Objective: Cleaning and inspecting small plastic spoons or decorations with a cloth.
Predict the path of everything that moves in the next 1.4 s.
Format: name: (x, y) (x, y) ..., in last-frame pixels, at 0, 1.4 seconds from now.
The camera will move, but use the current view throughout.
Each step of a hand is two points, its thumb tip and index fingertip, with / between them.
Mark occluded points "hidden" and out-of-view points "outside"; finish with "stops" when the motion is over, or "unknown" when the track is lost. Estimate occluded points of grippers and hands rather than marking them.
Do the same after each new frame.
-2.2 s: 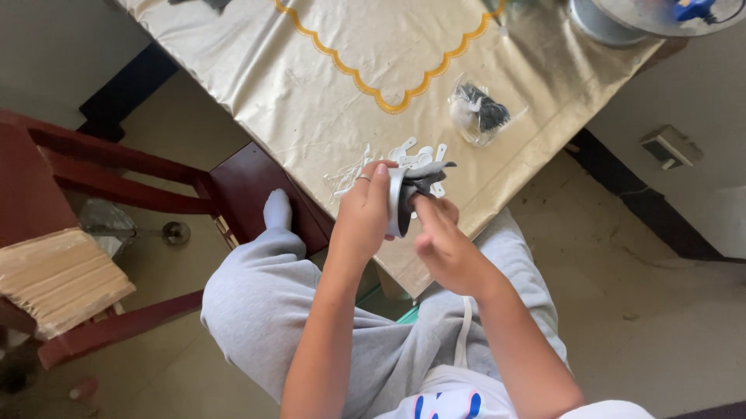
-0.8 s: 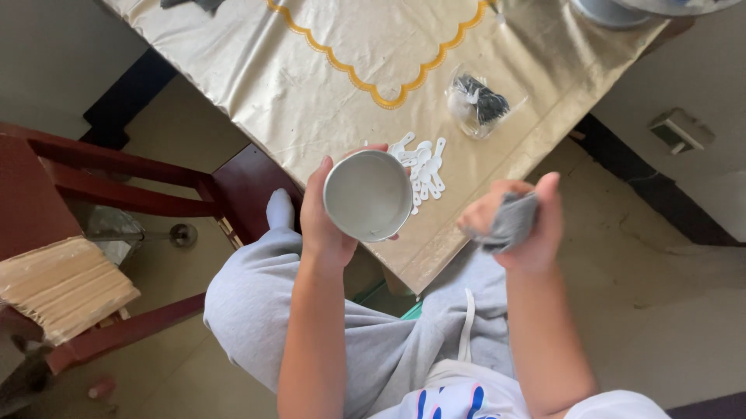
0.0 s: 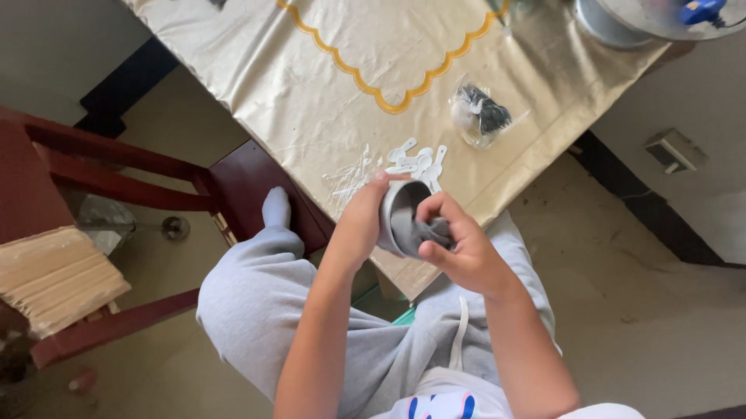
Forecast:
small round metal tin: (403, 216) (463, 195)
small gray cleaning cloth: (420, 227) (435, 241)
left hand: (378, 174)/(411, 183) (313, 161)/(337, 164)
right hand: (430, 242)/(421, 217) (426, 228)/(434, 204)

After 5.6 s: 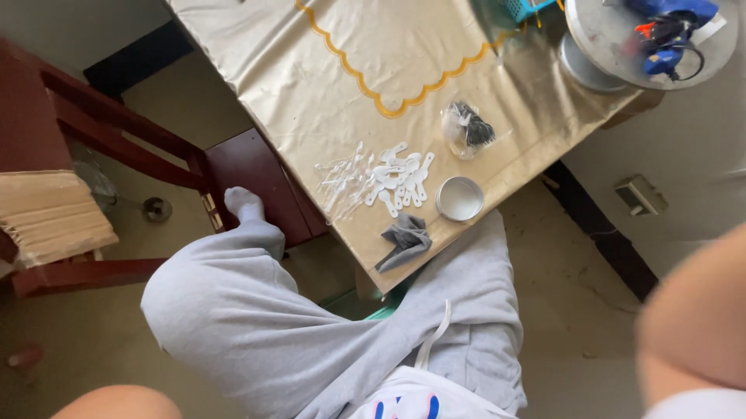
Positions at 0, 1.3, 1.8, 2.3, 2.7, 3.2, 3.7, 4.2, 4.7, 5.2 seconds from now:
bunch of small clear plastic spoons: hidden hidden hidden hidden hidden hidden (358, 140) (375, 134) (324, 112) hidden
left hand: (263, 204)/(268, 202) (290, 89)/(295, 83) (328, 132)/(325, 113) (320, 137)/(329, 127) (325, 133)/(331, 132) (313, 139)/(331, 126) (341, 149)/(364, 113) (368, 136)/(382, 125) (322, 111)/(334, 97) (301, 117)/(307, 101)

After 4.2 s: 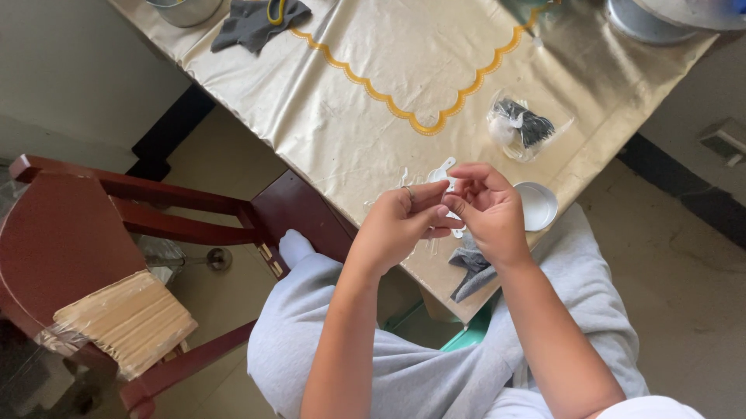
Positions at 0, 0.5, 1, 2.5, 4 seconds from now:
bunch of small clear plastic spoons: (448, 198) (389, 188) hidden (399, 194) (400, 195)
left hand: (444, 205)/(451, 183) (388, 190)/(395, 169) (365, 198)/(365, 177) (397, 183)/(390, 163) (398, 184)/(401, 156)
right hand: (444, 200)/(453, 177) (428, 213)/(433, 198) (415, 227)/(423, 213) (407, 214)/(406, 195) (418, 212)/(422, 195)

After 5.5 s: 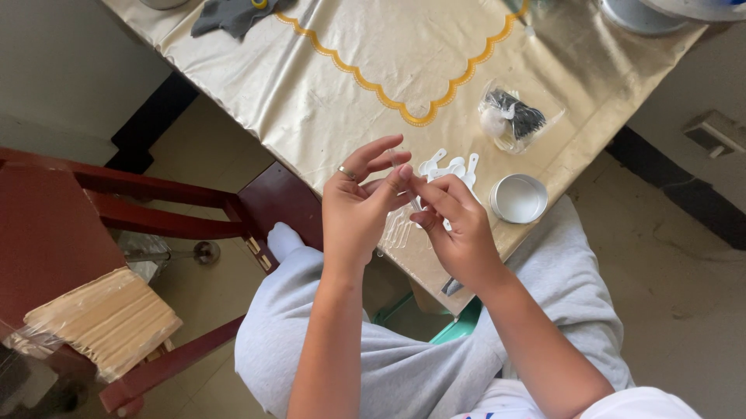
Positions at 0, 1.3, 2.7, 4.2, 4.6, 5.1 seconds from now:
bunch of small clear plastic spoons: (404, 178) (380, 160) (429, 208) (454, 233) (445, 224) (403, 194)
left hand: (406, 169)/(398, 138) (391, 170)/(371, 129) (422, 218)/(423, 200) (454, 239)/(459, 229) (449, 237)/(444, 244) (403, 206)/(402, 197)
right hand: (421, 215)/(406, 175) (439, 203)/(440, 193) (449, 202)/(436, 185) (465, 228)/(466, 219) (450, 220)/(448, 208) (433, 228)/(439, 223)

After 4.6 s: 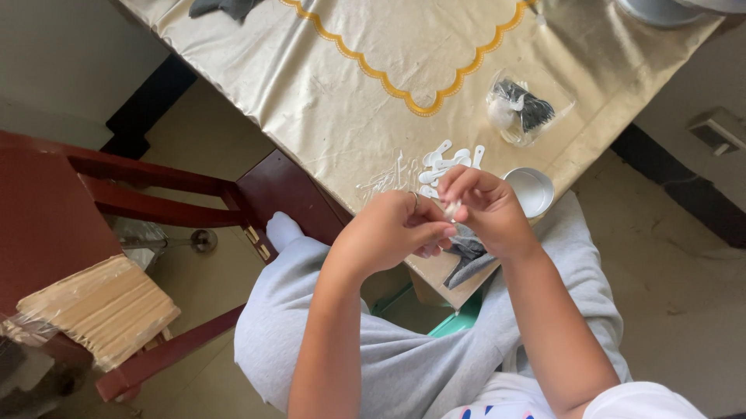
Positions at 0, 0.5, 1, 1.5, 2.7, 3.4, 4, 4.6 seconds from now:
bunch of small clear plastic spoons: (450, 215) (407, 185) (408, 177) (408, 179) (416, 201) (430, 222) (444, 229) (445, 215)
left hand: (453, 229)/(448, 236) (407, 197)/(406, 187) (413, 196)/(412, 151) (413, 194)/(410, 156) (415, 213)/(422, 175) (434, 235)/(444, 203) (447, 232)/(466, 195) (446, 227)/(452, 210)
right hand: (455, 211)/(453, 200) (434, 220)/(441, 215) (431, 219)/(435, 203) (421, 254)/(430, 221) (446, 210)/(436, 201) (443, 225)/(446, 221) (449, 218)/(471, 197) (454, 200)/(453, 190)

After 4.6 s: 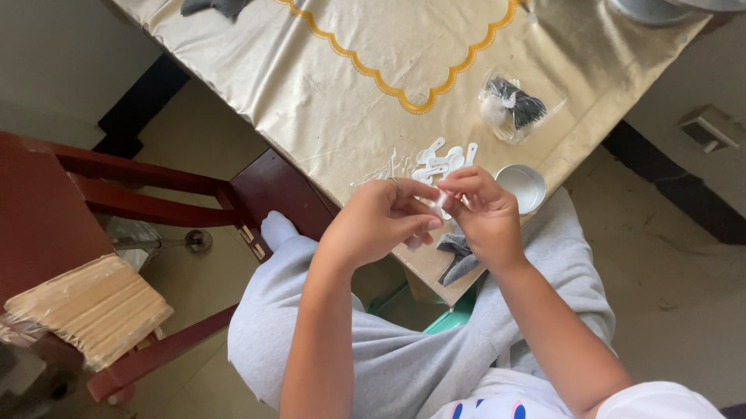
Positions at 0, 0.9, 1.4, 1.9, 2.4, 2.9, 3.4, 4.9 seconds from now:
bunch of small clear plastic spoons: (436, 211) (359, 159) (417, 198) (430, 214) (425, 211) (424, 210) (428, 209) (384, 176)
left hand: (437, 222)/(442, 205) (363, 156)/(355, 130) (413, 199)/(412, 173) (435, 213)/(443, 189) (434, 206)/(438, 187) (433, 208)/(437, 196) (432, 206)/(435, 194) (385, 182)/(388, 184)
right hand: (445, 195)/(444, 185) (409, 167)/(411, 156) (433, 184)/(437, 177) (436, 192)/(449, 187) (431, 187)/(432, 174) (431, 190)/(435, 179) (441, 182)/(444, 177) (417, 177)/(411, 173)

